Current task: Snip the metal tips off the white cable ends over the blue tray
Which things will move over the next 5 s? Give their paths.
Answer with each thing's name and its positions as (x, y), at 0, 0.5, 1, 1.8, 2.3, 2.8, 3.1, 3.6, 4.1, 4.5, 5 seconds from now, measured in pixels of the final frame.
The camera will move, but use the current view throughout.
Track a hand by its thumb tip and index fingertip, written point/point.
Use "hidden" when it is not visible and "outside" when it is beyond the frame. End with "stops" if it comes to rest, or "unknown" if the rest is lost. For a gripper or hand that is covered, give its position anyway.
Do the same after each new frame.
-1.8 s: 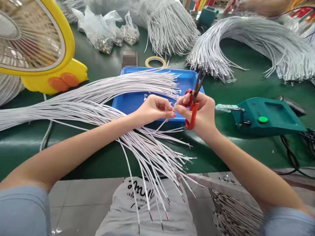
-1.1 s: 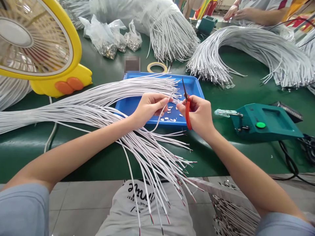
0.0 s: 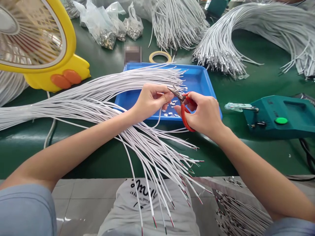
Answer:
red-handled scissors: (183, 103) (183, 104) (193, 96) (203, 93) (202, 93) (201, 98) (208, 90) (198, 97) (203, 92) (198, 91) (204, 94)
white cable: (160, 114) (161, 114) (162, 110) (166, 123) (167, 123) (168, 122) (165, 122) (163, 124) (167, 121) (166, 123) (180, 144)
left hand: (182, 95)/(176, 102) (181, 94)/(175, 103) (175, 88)/(176, 93) (181, 112)/(178, 108) (183, 114)/(181, 114) (184, 113)/(180, 116) (180, 113)/(177, 111) (183, 117)/(171, 113) (185, 111)/(178, 113) (184, 109)/(180, 112) (207, 129)/(199, 137)
right hand: (176, 108)/(181, 103) (172, 109)/(186, 110) (182, 99)/(192, 102) (180, 105)/(189, 104) (180, 106)/(190, 104) (181, 104)/(192, 105) (186, 100)/(192, 102) (179, 107)/(187, 106) (184, 101)/(191, 100) (189, 97)/(190, 95) (197, 94)/(197, 95)

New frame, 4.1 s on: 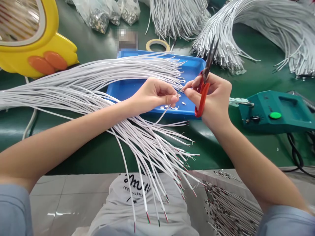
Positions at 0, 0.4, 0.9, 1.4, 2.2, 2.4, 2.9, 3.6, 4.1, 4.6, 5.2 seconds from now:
red-handled scissors: (205, 81) (198, 82) (204, 85) (202, 85) (198, 86) (199, 84) (225, 77) (255, 70) (230, 79) (218, 80) (208, 84)
white cable: (164, 113) (163, 114) (179, 135) (185, 176) (179, 190) hidden hidden hidden hidden hidden hidden
white cable: hidden hidden hidden hidden hidden hidden (171, 78) (192, 71) (204, 127) (168, 113) (161, 117)
left hand: (184, 101)/(176, 104) (184, 98)/(178, 102) (209, 119)/(199, 129) (215, 188)/(207, 198) (187, 215)/(189, 229) (215, 232)/(204, 214) (149, 82)/(146, 87) (170, 70)/(164, 76) (206, 132)/(192, 138) (193, 95)/(181, 102) (190, 95)/(181, 105)
right hand: (183, 91)/(191, 90) (188, 88)/(190, 85) (197, 85)/(196, 86) (194, 86)/(195, 88) (192, 87)/(193, 88) (190, 87)/(192, 88) (211, 73)/(210, 80) (238, 64)/(234, 71) (208, 77)/(209, 81) (187, 87)/(196, 87) (184, 93)/(196, 89)

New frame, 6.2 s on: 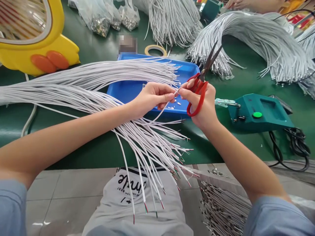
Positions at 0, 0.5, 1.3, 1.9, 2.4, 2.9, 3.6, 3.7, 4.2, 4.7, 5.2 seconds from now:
red-handled scissors: (201, 81) (202, 82) (206, 81) (206, 81) (209, 79) (204, 80) (201, 82) (201, 82) (201, 86) (199, 83) (200, 83)
left hand: (178, 96)/(178, 98) (177, 93)/(177, 95) (178, 93)/(177, 96) (181, 103)/(175, 98) (178, 96)/(178, 99) (181, 97)/(179, 102) (182, 108)/(176, 101) (182, 110)/(174, 102) (180, 110)/(171, 103) (180, 99)/(174, 98) (178, 92)/(177, 97)
right hand: (178, 89)/(188, 91) (182, 89)/(189, 93) (184, 89)/(190, 91) (183, 89)/(190, 90) (186, 88)/(190, 90) (179, 91)/(189, 92) (175, 95)/(186, 93) (174, 95)/(187, 94) (174, 96)/(186, 96) (181, 91)/(185, 92) (181, 89)/(186, 91)

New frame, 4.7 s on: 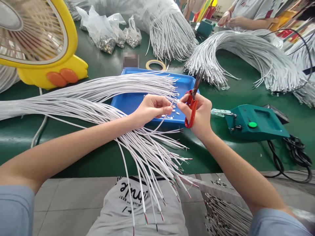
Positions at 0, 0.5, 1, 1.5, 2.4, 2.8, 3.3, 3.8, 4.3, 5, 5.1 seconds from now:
red-handled scissors: (193, 97) (194, 97) (177, 103) (175, 106) (193, 96) (188, 102) (189, 101) (190, 101) (189, 103) (193, 97) (193, 97)
white cable: (161, 123) (163, 119) (155, 113) (156, 115) (160, 120) (161, 122) (160, 123) (160, 124) (160, 122) stops
left hand: (177, 112)/(171, 110) (174, 105)/(174, 109) (168, 93)/(168, 97) (172, 98)/(169, 103) (178, 112)/(172, 111) (177, 115)/(171, 113) (176, 114)/(172, 114) (174, 117)/(170, 115) (177, 117)/(170, 114) (177, 114)/(173, 117) (177, 114)/(173, 117)
right hand: (178, 103)/(182, 105) (177, 102)/(182, 104) (171, 108)/(178, 108) (169, 110)/(176, 110) (174, 103)/(183, 103) (170, 110)/(180, 108) (171, 108)/(181, 108) (169, 110)/(181, 110) (172, 112)/(178, 112) (176, 108)/(181, 107) (176, 108)/(181, 107)

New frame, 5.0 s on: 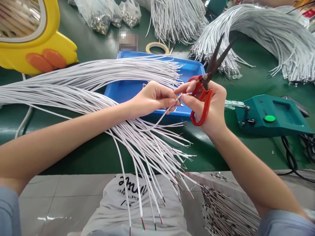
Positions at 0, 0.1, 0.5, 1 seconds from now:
left hand: (183, 104)/(177, 109) (184, 104)/(177, 108) (186, 105)/(177, 104) (183, 98)/(176, 101)
right hand: (182, 97)/(188, 95) (182, 97)/(189, 95) (184, 95)/(192, 96) (185, 89)/(193, 88)

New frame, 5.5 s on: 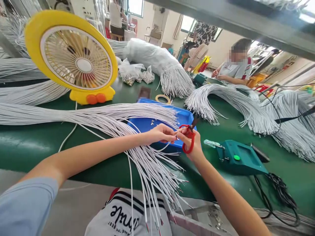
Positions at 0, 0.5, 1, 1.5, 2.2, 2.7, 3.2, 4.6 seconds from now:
red-handled scissors: (190, 133) (190, 131) (190, 128) (192, 128) (191, 128) (192, 130) (191, 130) (175, 132)
white cable: (166, 146) (164, 144) (163, 141) (164, 144) (163, 143) (164, 144) (163, 144) (160, 137)
left hand: (177, 138)/(173, 142) (177, 135)/(175, 139) (175, 129)/(174, 133) (175, 134)/(174, 138) (173, 133)/(173, 137) (174, 135)/(174, 139) (175, 136)/(174, 137) (171, 128)/(172, 129)
right hand: (176, 133)/(182, 135) (175, 132)/(184, 133) (178, 129)/(183, 130) (177, 131)/(182, 133) (177, 131)/(181, 134) (177, 131)/(182, 135) (176, 132)/(184, 135) (169, 134)/(175, 134)

